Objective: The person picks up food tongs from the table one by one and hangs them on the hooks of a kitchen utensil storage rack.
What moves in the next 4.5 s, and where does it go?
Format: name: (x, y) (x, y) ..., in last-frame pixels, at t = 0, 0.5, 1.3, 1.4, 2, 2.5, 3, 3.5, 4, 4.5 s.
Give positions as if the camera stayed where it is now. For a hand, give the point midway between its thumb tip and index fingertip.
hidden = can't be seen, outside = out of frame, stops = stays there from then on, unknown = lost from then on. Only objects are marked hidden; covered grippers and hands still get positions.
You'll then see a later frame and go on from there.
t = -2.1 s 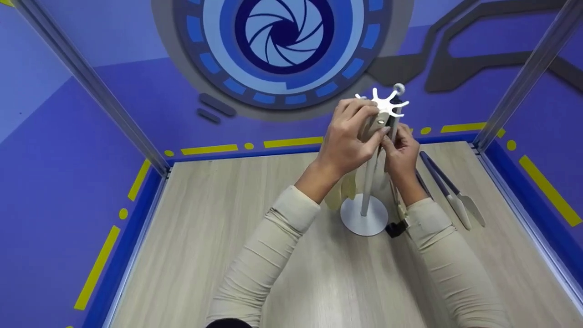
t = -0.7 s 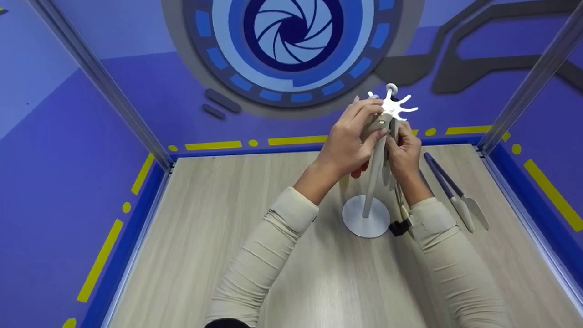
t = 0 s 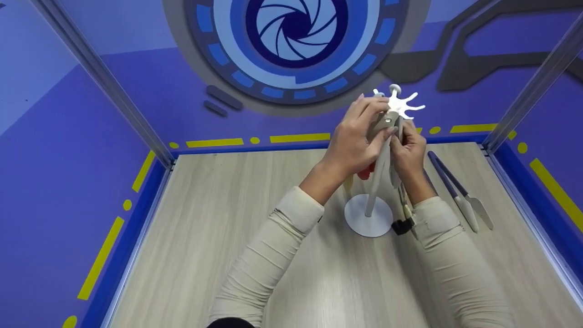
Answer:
right hand: (391, 132) (387, 128) (385, 135) (384, 136) (385, 137) (385, 142) (380, 137) (378, 139) (387, 148) (383, 148)

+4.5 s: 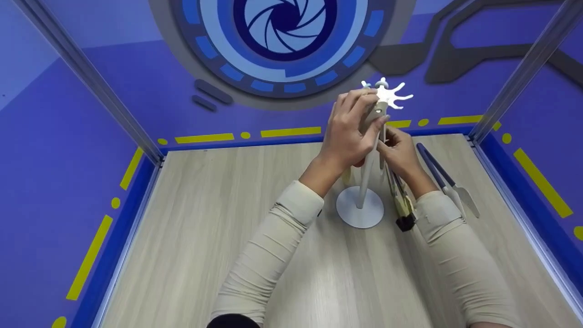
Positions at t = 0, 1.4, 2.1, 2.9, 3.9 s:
right hand: (373, 140) (397, 168) (392, 188) stops

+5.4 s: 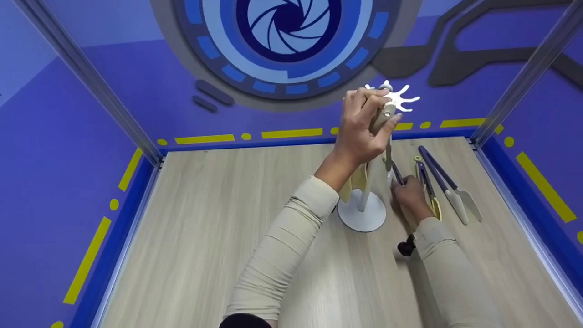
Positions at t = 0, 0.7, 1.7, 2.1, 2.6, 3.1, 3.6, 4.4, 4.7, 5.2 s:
yellow and navy tongs: (400, 182) (406, 164) (411, 150) (411, 149) (413, 139) (412, 133) stops
right hand: (401, 186) (407, 167) (410, 151) (411, 149) (413, 140) (412, 133) stops

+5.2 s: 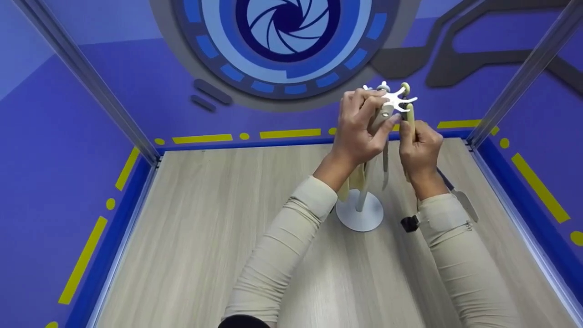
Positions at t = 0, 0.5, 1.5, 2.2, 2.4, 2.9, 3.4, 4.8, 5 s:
yellow and navy tongs: (407, 132) (409, 132) (417, 125) (420, 126) (418, 126) (419, 128) (408, 133) (392, 139) (392, 140)
right hand: (407, 135) (408, 133) (415, 131) (417, 131) (415, 131) (416, 133) (405, 138) (393, 139) (392, 139)

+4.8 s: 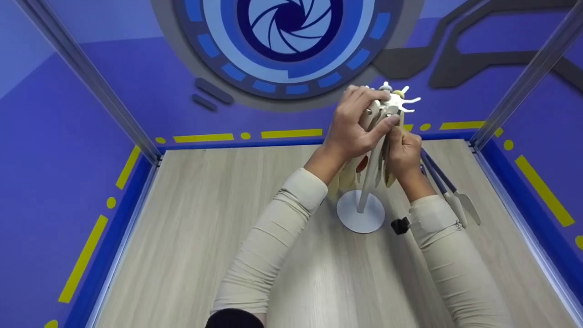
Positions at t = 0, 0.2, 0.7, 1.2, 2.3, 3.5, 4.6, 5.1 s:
yellow and navy tongs: (394, 141) (394, 142) (390, 141) (392, 141) (386, 150) stops
right hand: (395, 141) (395, 141) (391, 142) (390, 141) (403, 144) (428, 187) (426, 194) (426, 192)

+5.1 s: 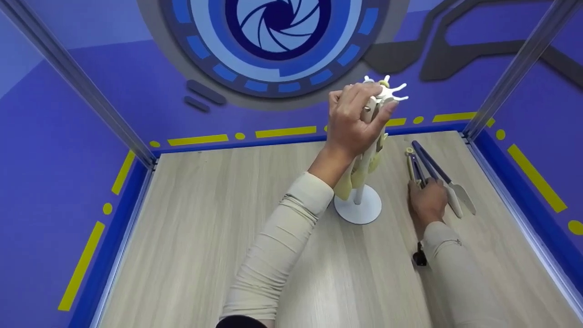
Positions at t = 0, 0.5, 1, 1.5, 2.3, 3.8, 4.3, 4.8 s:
yellow and navy tongs: (418, 178) (415, 176) (416, 174) (415, 171) (413, 150) (418, 128) (416, 128) (409, 130)
right hand: (421, 185) (416, 186) (419, 189) (416, 178) (412, 158) (418, 139) (416, 140) (411, 141)

